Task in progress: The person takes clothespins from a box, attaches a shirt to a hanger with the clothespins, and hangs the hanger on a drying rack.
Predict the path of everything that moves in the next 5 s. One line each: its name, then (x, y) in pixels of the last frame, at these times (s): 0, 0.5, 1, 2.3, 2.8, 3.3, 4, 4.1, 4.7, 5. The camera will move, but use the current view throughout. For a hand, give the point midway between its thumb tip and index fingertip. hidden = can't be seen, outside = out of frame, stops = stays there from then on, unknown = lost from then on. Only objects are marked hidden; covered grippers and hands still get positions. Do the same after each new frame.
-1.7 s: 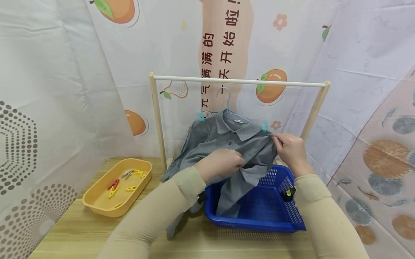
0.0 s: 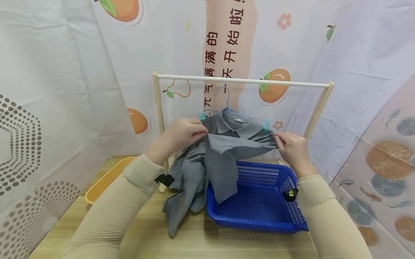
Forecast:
left hand: (205, 135) (205, 155) (205, 157) (218, 189) (220, 190) (219, 191) (219, 185) (218, 184) (214, 174) (210, 167)

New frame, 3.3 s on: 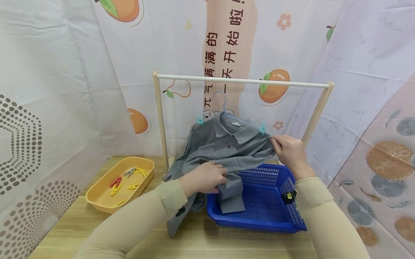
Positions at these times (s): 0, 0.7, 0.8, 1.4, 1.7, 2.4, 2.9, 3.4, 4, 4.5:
gray shirt clipped to a blue hanger: (222, 157) (222, 156) (222, 156) (223, 158) (223, 158) (220, 159) (219, 158) (216, 155) (217, 163) (216, 164)
left hand: (219, 191) (218, 185) (218, 184) (213, 174) (209, 167) (192, 153) (178, 146) (166, 142) (168, 172) (174, 191)

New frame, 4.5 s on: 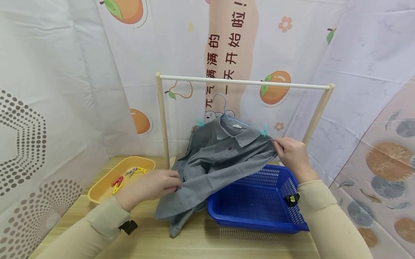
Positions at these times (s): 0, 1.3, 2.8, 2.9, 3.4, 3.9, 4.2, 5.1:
left hand: (176, 190) (167, 158) (154, 124) (155, 124) (160, 124) stops

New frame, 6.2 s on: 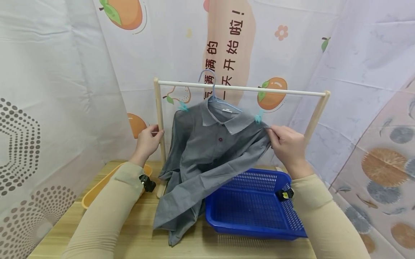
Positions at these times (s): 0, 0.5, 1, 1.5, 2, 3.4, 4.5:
gray shirt clipped to a blue hanger: (208, 160) (203, 158) (197, 157) (192, 157) (192, 157) (187, 165) (189, 164)
right hand: (269, 129) (257, 124) (246, 122) (234, 121) (233, 123) (221, 139) unknown

